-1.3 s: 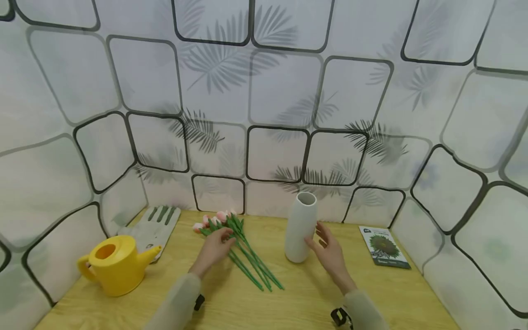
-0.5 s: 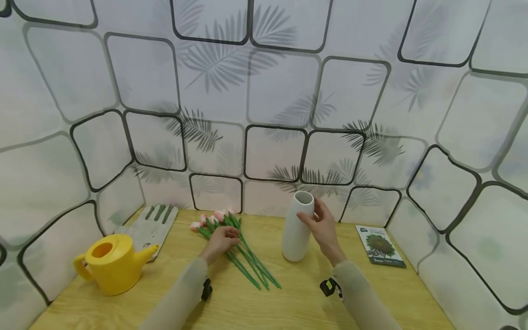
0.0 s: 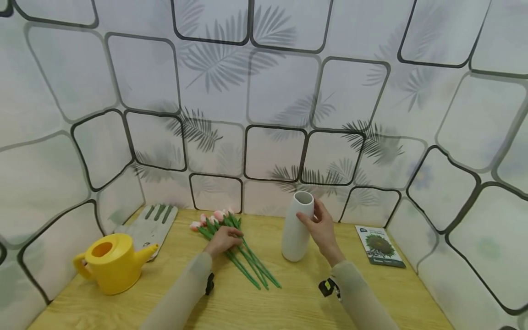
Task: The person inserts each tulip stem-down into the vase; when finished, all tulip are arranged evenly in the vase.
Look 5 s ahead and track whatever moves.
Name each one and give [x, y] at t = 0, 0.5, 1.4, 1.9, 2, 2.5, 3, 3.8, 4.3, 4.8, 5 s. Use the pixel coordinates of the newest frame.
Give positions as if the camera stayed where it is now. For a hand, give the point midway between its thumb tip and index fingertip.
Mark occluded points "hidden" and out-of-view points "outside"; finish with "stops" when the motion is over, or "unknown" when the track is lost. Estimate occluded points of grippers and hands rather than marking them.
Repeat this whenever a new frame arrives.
pink tulip with green stem: [244, 246] [243, 243] [236, 226] [235, 210] [235, 207] [237, 193] [241, 186] [245, 174] [249, 168] [258, 166] [267, 167]
left hand: [242, 238] [243, 233] [232, 216] [231, 201] [230, 198] [233, 187] [237, 179] [240, 167] [245, 162] [259, 163] [268, 164]

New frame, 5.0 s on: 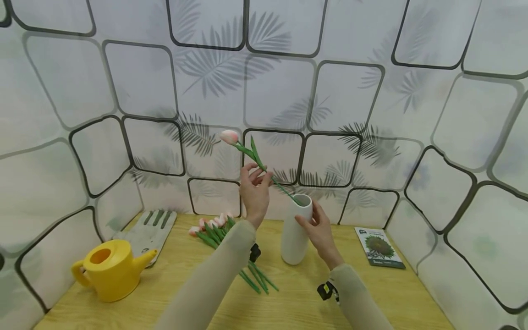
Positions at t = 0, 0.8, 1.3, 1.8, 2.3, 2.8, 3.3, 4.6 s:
pink tulip with green stem: [265, 171] [292, 185] [298, 187] [303, 191] [305, 196] [305, 202] stops
left hand: [266, 168] [294, 182] [299, 187] [302, 192] [302, 194] [297, 194] [283, 200] [237, 230]

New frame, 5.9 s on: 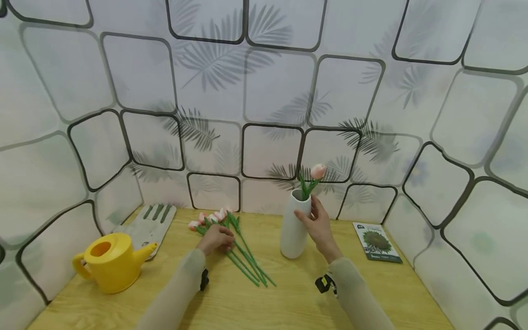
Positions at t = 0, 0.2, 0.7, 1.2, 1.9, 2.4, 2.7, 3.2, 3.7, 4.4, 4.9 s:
pale pink tulip with green stem: [233, 245] [233, 241] [235, 231] [235, 223] [234, 195] [238, 177] [240, 173] [252, 163] [269, 165] [286, 174] [292, 182]
left hand: [234, 237] [232, 234] [231, 221] [232, 212] [230, 186] [234, 170] [237, 164] [252, 155] [271, 162] [287, 169] [293, 179]

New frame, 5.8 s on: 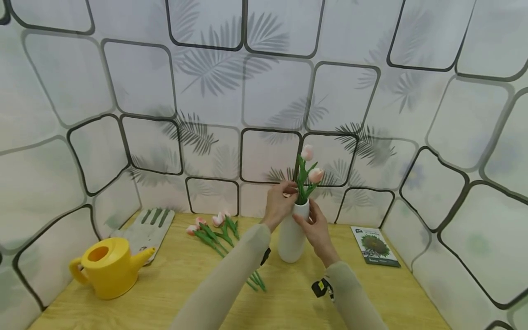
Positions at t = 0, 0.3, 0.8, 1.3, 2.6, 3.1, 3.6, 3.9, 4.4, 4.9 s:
left hand: [297, 189] [295, 189] [294, 186] [295, 187] [259, 208] [238, 223] [224, 235] [220, 239] [218, 246] [217, 243]

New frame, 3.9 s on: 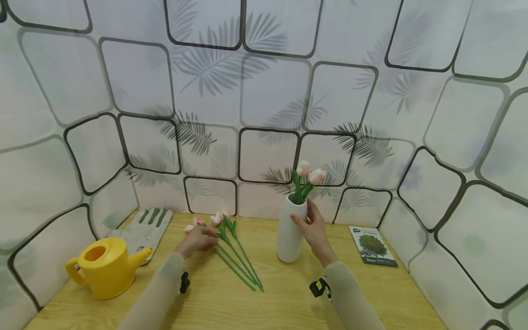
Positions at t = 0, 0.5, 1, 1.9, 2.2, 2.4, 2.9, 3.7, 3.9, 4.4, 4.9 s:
pink tulip with green stem: [220, 254] [220, 254] [217, 254] [216, 228] [216, 220] [217, 214] [226, 196] [243, 177] [242, 175] [244, 164] [259, 164]
left hand: [218, 239] [216, 246] [215, 243] [212, 216] [214, 210] [215, 205] [226, 189] [243, 170] [243, 167] [246, 159] [265, 163]

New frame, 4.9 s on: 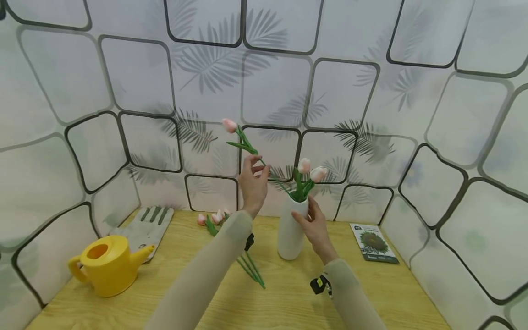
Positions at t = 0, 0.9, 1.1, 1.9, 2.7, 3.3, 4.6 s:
pink tulip with green stem: [261, 161] [289, 180] [291, 183] [296, 195] stops
left hand: [266, 161] [291, 182] [292, 184] [293, 190] [283, 193] [255, 209] [221, 236]

